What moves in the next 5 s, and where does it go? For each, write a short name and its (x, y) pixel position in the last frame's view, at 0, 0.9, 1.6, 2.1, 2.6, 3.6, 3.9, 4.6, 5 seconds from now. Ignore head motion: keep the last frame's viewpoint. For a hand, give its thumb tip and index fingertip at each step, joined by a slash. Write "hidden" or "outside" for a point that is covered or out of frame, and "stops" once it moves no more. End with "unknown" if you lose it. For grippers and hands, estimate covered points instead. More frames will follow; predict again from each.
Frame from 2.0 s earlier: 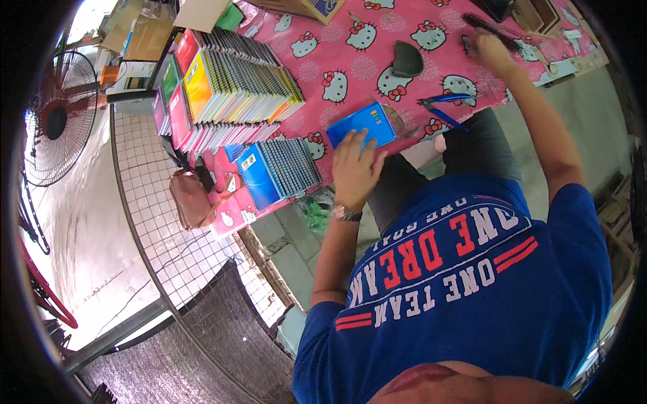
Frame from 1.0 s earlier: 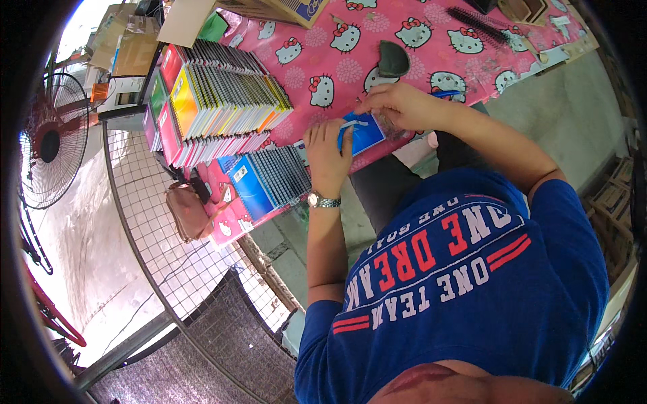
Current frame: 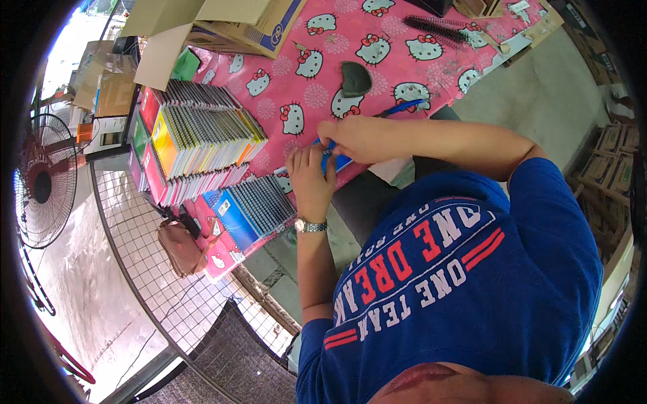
dark green rubber pad: (355, 79) (342, 130) (334, 138) (356, 83) (362, 79) stops
blue-handled pliers: (402, 107) (402, 107) (402, 107) (402, 107) (374, 144) (294, 209) (295, 205) (361, 133) (382, 119)
blue notebook: (329, 162) (328, 159) (330, 161) (327, 149) (320, 140) (322, 143) (319, 142) (234, 221) (231, 218)
black spiral coil: hidden (357, 150) (338, 151) (325, 140) (312, 135) (314, 140) (311, 137) hidden hidden
left hand: (331, 157)/(322, 146) (347, 159)/(328, 150) (331, 159)/(310, 154) (319, 155)/(308, 150) (304, 161)/(296, 156) (307, 170)/(303, 162) (306, 168)/(304, 165) (214, 206)/(209, 198) (239, 217)/(224, 203)
right hand: (330, 151)/(325, 138) (360, 146)/(343, 138) (351, 139)/(328, 139) (366, 97)/(351, 72) (403, 140)/(390, 116) (344, 190)/(324, 166) (340, 185)/(322, 162) (401, 119)/(386, 98) (426, 36)/(426, 26)

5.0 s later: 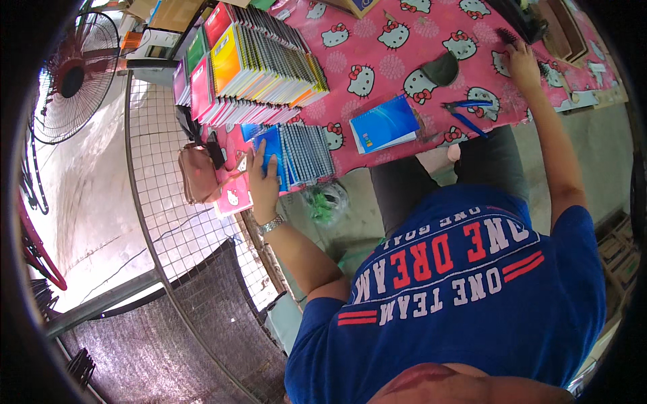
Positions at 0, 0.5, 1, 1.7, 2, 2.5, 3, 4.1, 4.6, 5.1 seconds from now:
blue notebook: (384, 123) (384, 123) (390, 123) (375, 149) (377, 146) (388, 142) stops
black spiral coil: hidden hidden hidden hidden hidden (430, 133) (431, 134) (419, 136) (423, 141) (426, 145)
left hand: (276, 159)/(265, 140) (271, 142)/(258, 131) (378, 108)/(369, 118) (412, 180)/(411, 165) (395, 162)/(393, 150) (377, 141)/(379, 129) (380, 149)/(380, 138) (387, 143)/(387, 127) (391, 142)/(388, 128) (396, 143)/(395, 127)
right hand: (507, 54)/(510, 45) (512, 53)/(499, 44) (414, 151)/(402, 148) (353, 103)/(368, 106) (402, 91)/(408, 105) (419, 129)/(420, 137) (425, 127)/(422, 129) (413, 136)/(403, 121) (413, 133)/(403, 126) (419, 143)/(407, 122)

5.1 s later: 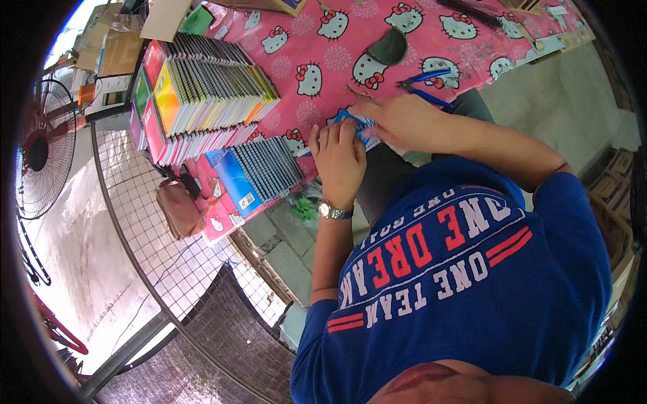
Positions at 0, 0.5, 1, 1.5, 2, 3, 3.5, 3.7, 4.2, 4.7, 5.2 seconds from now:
dark green rubber pad: (387, 47) (380, 58) (367, 104) (351, 115) (355, 120) (389, 61) (392, 53) stops
blue-handled pliers: (423, 85) (423, 85) (423, 85) (423, 85) (423, 85) (423, 85) (416, 97) (378, 125) (346, 160) (375, 139) (424, 94)
blue notebook: (351, 134) (347, 136) (348, 145) (347, 146) (352, 143) (350, 129) (344, 123) (345, 125) (347, 125) (319, 133) (236, 185)
black spiral coil: (389, 131) (393, 135) (381, 134) (354, 135) (361, 131) (348, 120) (331, 118) (335, 122) (337, 121) (300, 137) (247, 177)
left hand: (356, 136)/(351, 120) (359, 145)/(348, 135) (355, 147)/(340, 137) (334, 148)/(323, 140) (344, 143)/(333, 134) (335, 139)/(327, 133) (324, 144)/(316, 137) (325, 146)/(319, 143) (323, 154)/(318, 142) (300, 168)/(293, 162) (236, 211)/(229, 212)
right hand: (380, 131)/(363, 113) (384, 65)/(378, 41) (376, 127)/(354, 119) (363, 114)/(337, 116) (373, 120)/(339, 121) (394, 72)/(377, 47) (422, 108)/(417, 80) (393, 145)/(376, 110) (364, 173)/(343, 143) (382, 154)/(364, 127) (460, 23)/(464, 12)

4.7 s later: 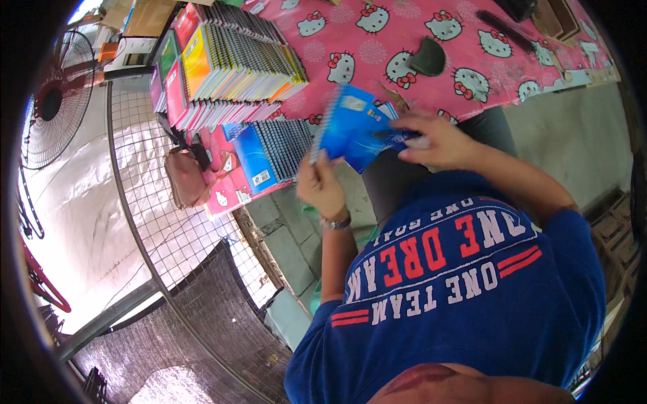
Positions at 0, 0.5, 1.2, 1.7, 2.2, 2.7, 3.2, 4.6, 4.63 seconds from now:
dark green rubber pad: (428, 58) (428, 58) (428, 58) (428, 58) (428, 58) (428, 58) (428, 58) (395, 117) (397, 122)
blue-handled pliers: (402, 136) (452, 102) (452, 102) (452, 102) (452, 102) (452, 102) (452, 102) hidden hidden
blue notebook: (346, 122) (250, 161) stops
blue notebook: (368, 151) (368, 151) (369, 129) (373, 129) (374, 135) (374, 131) (375, 133) (372, 143) (371, 144)
black spiral coil: (326, 122) (263, 155) hidden hidden hidden hidden hidden hidden hidden
black spiral coil: hidden hidden hidden (461, 38) (435, 92) hidden hidden (409, 138) (405, 139)
left hand: (322, 154)/(315, 146) (246, 187)/(239, 187) (381, 152)/(373, 135) (370, 152)/(373, 138) (353, 147)/(353, 133) (373, 141)/(369, 125) (377, 143)/(371, 131) (382, 148)/(369, 135) (381, 147)/(368, 135)
right hand: (405, 153)/(392, 123) (497, 41)/(502, 31) (510, 32)/(508, 20) (450, 49)/(453, 29) (431, 98)/(422, 87) (397, 140)/(383, 119) (392, 130)/(380, 124) (410, 139)/(387, 129) (409, 138)/(387, 128)

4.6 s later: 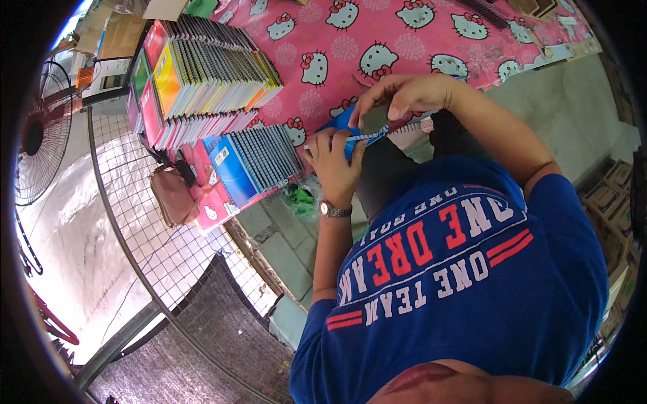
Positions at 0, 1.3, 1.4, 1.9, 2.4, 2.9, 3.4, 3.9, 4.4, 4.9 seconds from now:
dark green rubber pad: (374, 117) (348, 112) (355, 120) (404, 46) stops
blue-handled pliers: hidden hidden hidden (420, 88) (384, 129) (336, 150) (401, 100) (430, 89) stops
blue notebook: (349, 143) (354, 140) (355, 141) (347, 115) (345, 115) (347, 117) (253, 165) (234, 176) (231, 168) (230, 171)
black spiral coil: (386, 133) (353, 129) (354, 129) (336, 107) (333, 109) (336, 111) (253, 168) hidden hidden hidden
left hand: (362, 145)/(347, 133) (342, 139)/(329, 131) (341, 138)/(328, 131) (328, 136)/(323, 134) (325, 134)/(318, 130) (323, 147)/(321, 134) (235, 190)/(226, 179) (220, 155)/(213, 142) (235, 170)/(220, 157) (367, 149)/(365, 133)
right hand: (389, 133)/(366, 125) (367, 123)/(344, 120) (368, 122)/(344, 117) (422, 87)/(416, 59) (387, 143)/(373, 116) (357, 159)/(338, 136) (407, 113)/(392, 87) (446, 43)/(446, 29) (481, 13)/(479, 3) (439, 31)/(430, 11)

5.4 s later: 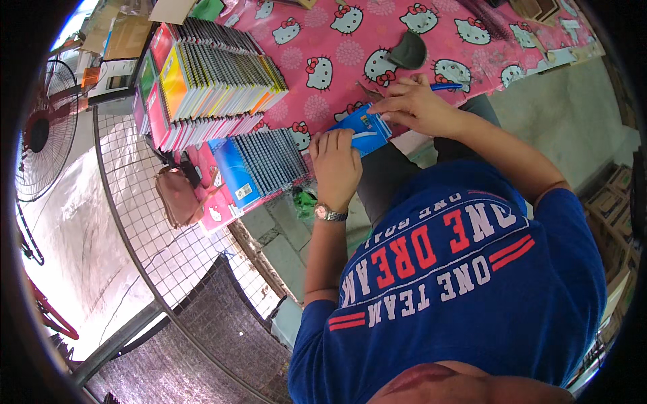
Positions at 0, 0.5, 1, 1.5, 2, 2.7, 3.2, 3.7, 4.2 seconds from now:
dark green rubber pad: (407, 52) (407, 52) (407, 52) (407, 52) (405, 48) (378, 107) (368, 120) (352, 123) (346, 128)
black spiral coil: (402, 109) (395, 121) (396, 121) (390, 127) (391, 134) (388, 134) (381, 137) (356, 132) (354, 134)
left hand: (352, 146)/(352, 132) (359, 142)/(352, 132) (366, 140)/(361, 130) (371, 139)/(363, 128) (373, 143)/(365, 132) (372, 143)/(352, 131) (371, 144)/(349, 133) (347, 143)/(328, 135) (344, 144)/(328, 137)
right hand: (389, 119)/(374, 110) (394, 124)/(380, 122) (397, 122)/(385, 119) (393, 133)/(380, 122) (391, 82)/(388, 62) (384, 130)/(363, 124) (383, 130)/(363, 121) (363, 131)/(341, 125) (358, 133)/(332, 132)

